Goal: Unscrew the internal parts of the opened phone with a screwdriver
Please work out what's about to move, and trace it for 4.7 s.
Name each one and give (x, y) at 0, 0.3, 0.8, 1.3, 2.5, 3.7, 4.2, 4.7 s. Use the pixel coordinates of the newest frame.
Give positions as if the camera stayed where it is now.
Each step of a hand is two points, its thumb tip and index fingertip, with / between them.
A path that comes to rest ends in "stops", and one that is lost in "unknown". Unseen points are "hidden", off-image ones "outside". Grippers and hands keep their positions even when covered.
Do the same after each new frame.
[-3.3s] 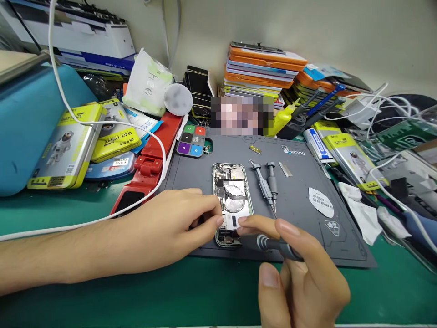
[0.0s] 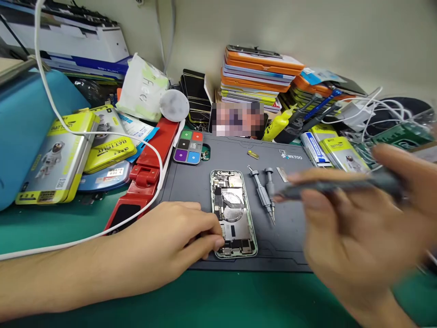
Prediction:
grey precision screwdriver: (335, 187) (267, 163) (266, 165) (260, 171) (252, 196) (260, 165) (259, 164) (278, 158)
left hand: (221, 236)/(212, 254) (221, 225)/(203, 256) (223, 247)/(217, 254) (226, 229)/(223, 254) (222, 230)/(221, 242) (222, 236)/(222, 242) (221, 227)/(222, 241) (222, 220)/(222, 239)
right hand: (305, 200)/(366, 161) (259, 167)/(273, 133) (258, 175)/(272, 141) (259, 187)/(263, 144) (259, 195)/(260, 159) (253, 171)/(264, 140) (261, 172)/(264, 137) (281, 153)/(293, 131)

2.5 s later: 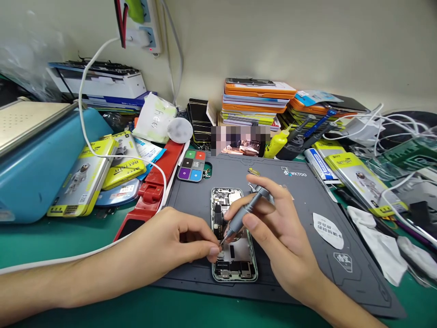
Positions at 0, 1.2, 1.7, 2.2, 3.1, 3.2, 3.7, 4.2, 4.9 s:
grey precision screwdriver: (242, 214) (253, 183) (252, 183) (271, 177) (242, 219) (242, 218) (240, 220) (250, 214) (243, 277)
left hand: (218, 248)/(217, 262) (218, 255)/(218, 262) (217, 246)/(218, 261) (217, 238)/(218, 259) (222, 253)/(223, 263) (222, 254)/(221, 266) (222, 255)/(222, 267) (221, 241)/(221, 256) (216, 228)/(217, 246)
right hand: (249, 213)/(249, 178) (248, 189)/(254, 161) (256, 190)/(253, 158) (271, 172)/(283, 151) (251, 204)/(249, 181) (250, 203)/(246, 181) (249, 205)/(245, 183) (261, 202)/(257, 178) (242, 283)/(247, 250)

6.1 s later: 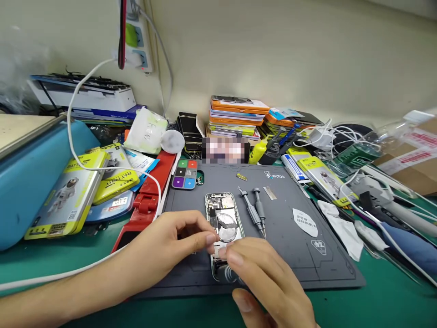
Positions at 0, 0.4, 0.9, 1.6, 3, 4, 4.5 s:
grey precision screwdriver: (230, 272) (227, 284) (270, 251) (265, 248) (264, 236) (259, 233) (257, 233)
left hand: (218, 235)/(216, 246) (219, 245)/(217, 247) (222, 252)/(224, 257) (223, 258)/(223, 265) (219, 249)/(223, 260) (219, 255)/(224, 260) (219, 254)/(223, 259)
right hand: (245, 284)/(228, 262) (236, 287)/(226, 281) (268, 254)/(296, 213) (263, 253)/(285, 216) (265, 240)/(278, 211) (263, 232)/(272, 209) (261, 229)/(267, 205)

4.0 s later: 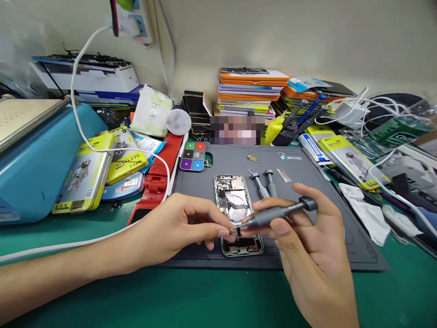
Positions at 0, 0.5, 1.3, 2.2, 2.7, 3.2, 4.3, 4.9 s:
grey precision screwdriver: (274, 214) (273, 214) (281, 216) (255, 248) (257, 243) hidden (280, 243) (255, 247)
left hand: (230, 234)/(236, 239) (231, 233)/(235, 238) (230, 218)/(231, 231) (228, 212)/(226, 228) (229, 216)/(226, 233) (226, 246)/(236, 252) (228, 221)/(230, 237) (227, 218)/(224, 236)
right hand: (280, 213)/(291, 189) (278, 210)/(285, 185) (286, 215)/(307, 179) (249, 255)/(256, 219) (251, 250)/(261, 214) unknown

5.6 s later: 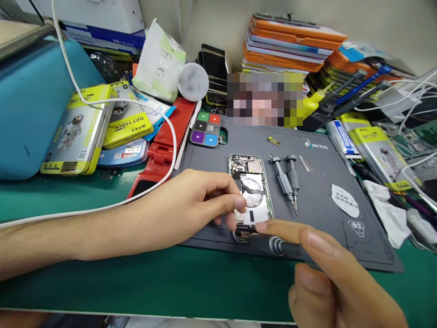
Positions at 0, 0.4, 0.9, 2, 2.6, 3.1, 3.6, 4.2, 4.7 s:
grey precision screwdriver: (277, 245) (284, 245) (285, 254) hidden (327, 158) (332, 163) (321, 167) (312, 167) (302, 167)
left hand: (251, 199)/(243, 218) (251, 196)/(230, 218) (256, 203)/(224, 223) (255, 205)/(226, 222) (270, 190)/(262, 200) (271, 189)/(270, 198) (269, 191)/(272, 197) (267, 193)/(269, 202) (269, 195)/(270, 206)
right hand: (293, 254)/(295, 216) (309, 273)/(304, 239) (311, 264)/(303, 246) unknown

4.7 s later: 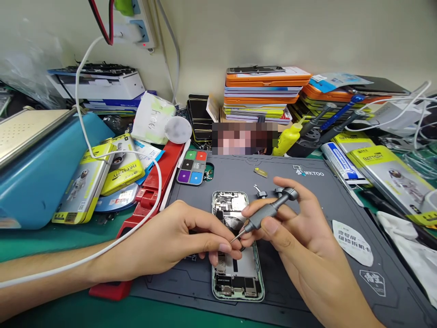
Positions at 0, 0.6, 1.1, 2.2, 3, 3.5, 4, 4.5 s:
grey precision screwdriver: (267, 212) (264, 214) (287, 195) (257, 184) (248, 191) stops
left hand: (236, 244)/(242, 256) (236, 247)/(245, 256) (232, 233)/(239, 249) (235, 248)/(218, 275) (237, 251)/(219, 272) (238, 242)/(221, 269) (237, 240)/(218, 268) (234, 223)/(208, 248)
right hand: (267, 211)/(274, 182) (266, 210)/(269, 178) (288, 192)/(296, 164) (247, 197)/(260, 158) (265, 204)/(253, 170) (267, 199)/(255, 164) (264, 200)/(251, 164) (248, 202)/(253, 166)

